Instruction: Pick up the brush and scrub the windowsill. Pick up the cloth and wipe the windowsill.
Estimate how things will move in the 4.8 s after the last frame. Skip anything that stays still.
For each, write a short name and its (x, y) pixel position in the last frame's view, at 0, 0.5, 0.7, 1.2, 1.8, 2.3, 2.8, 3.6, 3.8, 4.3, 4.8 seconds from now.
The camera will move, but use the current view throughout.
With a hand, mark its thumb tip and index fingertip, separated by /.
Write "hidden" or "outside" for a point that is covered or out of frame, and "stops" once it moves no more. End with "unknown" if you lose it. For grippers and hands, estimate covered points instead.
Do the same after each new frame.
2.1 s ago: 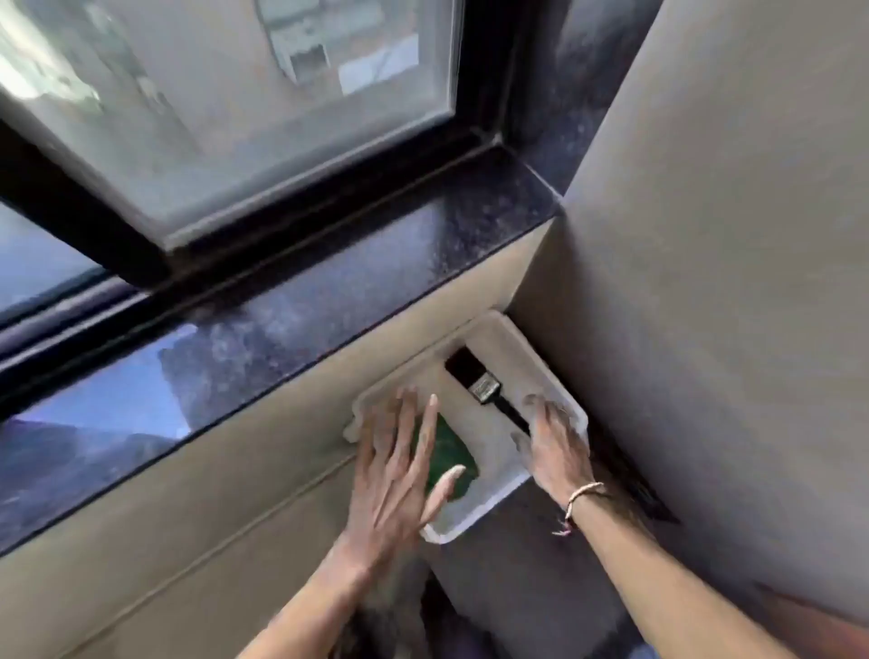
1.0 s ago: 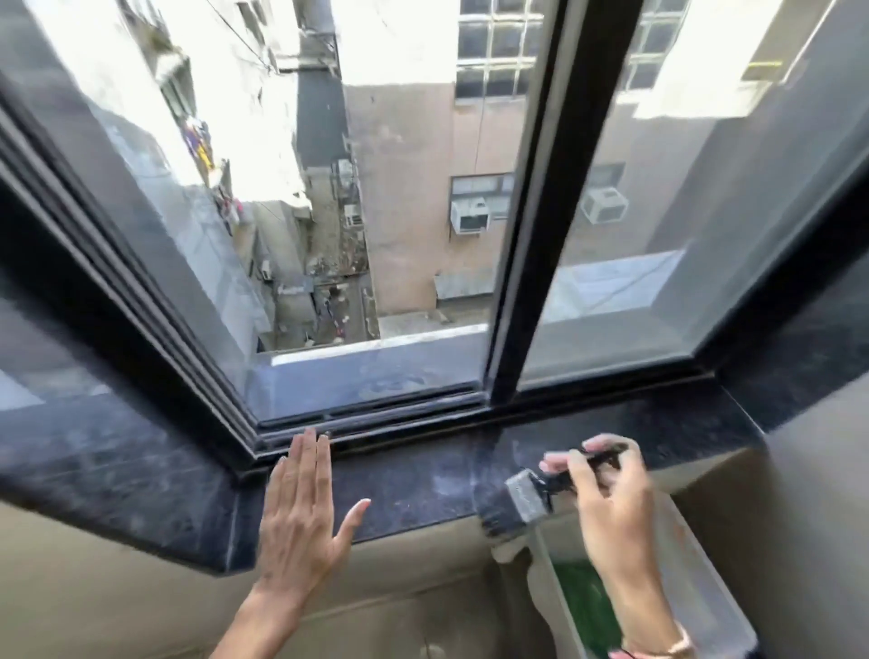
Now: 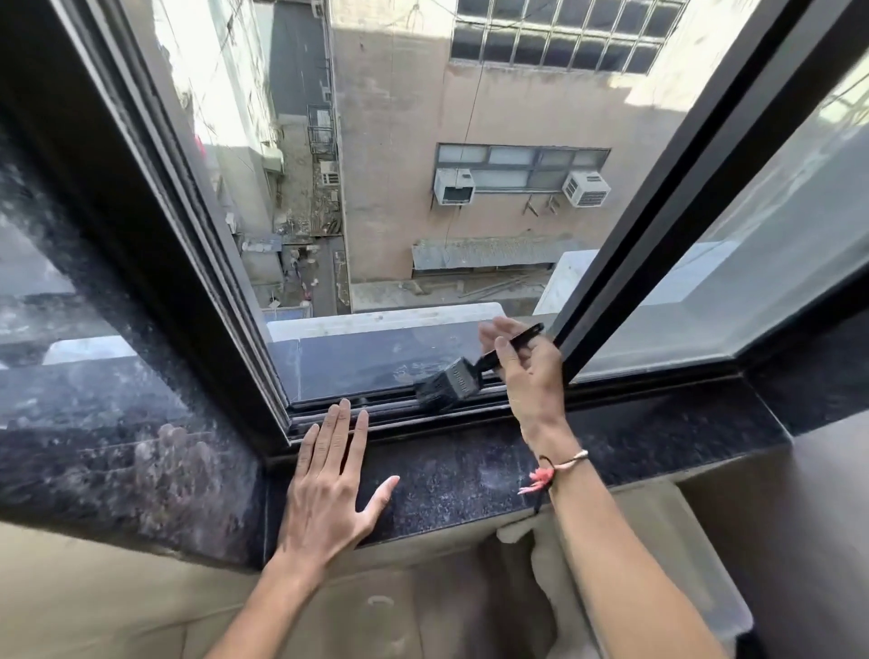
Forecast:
black paintbrush: (464, 378) (500, 382) (508, 382) (523, 377) (774, 462) (765, 420) stops
green cloth: (591, 587) (591, 587) (591, 587) (591, 587) (591, 587) (591, 587) (590, 592) (654, 540) (572, 503) (476, 378) (402, 395)
left hand: (391, 473)/(354, 414) (392, 473)/(356, 414) (391, 473)/(354, 413) (393, 474)/(356, 413) (617, 489)/(582, 417) (721, 459)/(701, 402) (604, 598)/(598, 541) (688, 562)/(656, 540) (582, 513)/(561, 514) (361, 462)/(324, 424) (347, 455)/(322, 420)
right hand: (499, 337)/(495, 322) (536, 349)/(542, 325) (536, 341)/(534, 317) (559, 340)/(561, 327) (798, 521)/(823, 531) (796, 460)/(781, 465) (620, 611)/(631, 595) (736, 544)/(670, 516) (610, 508)/(556, 487) (456, 396)/(487, 359) (396, 407)/(404, 374)

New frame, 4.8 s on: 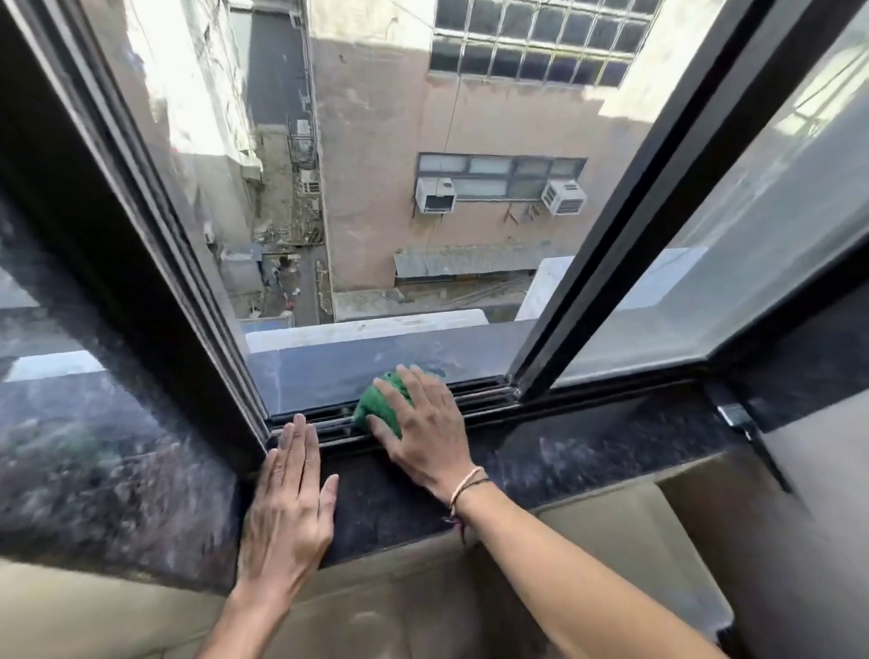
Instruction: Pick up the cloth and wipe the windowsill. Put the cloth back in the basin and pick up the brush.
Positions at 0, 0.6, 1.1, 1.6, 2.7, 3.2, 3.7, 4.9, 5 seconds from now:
green cloth: (386, 404) (376, 393) (615, 426) (426, 479) (499, 465) (541, 442) (528, 469) (666, 554) (666, 554)
left hand: (330, 466)/(303, 432) (340, 471)/(305, 435) (355, 474)/(331, 423) (340, 471)/(322, 426) (328, 481)/(318, 436) (339, 473)/(324, 428) (508, 469)/(496, 475) (650, 527)/(645, 481) (656, 484)/(650, 432)
right hand: (379, 416)/(386, 383) (371, 401)/(372, 388) (615, 420)/(620, 409) (403, 511)/(402, 470) (496, 491)/(496, 458) (511, 469)/(532, 435) (564, 462)/(516, 452) (715, 500)/(723, 486) (760, 470)/(780, 457)

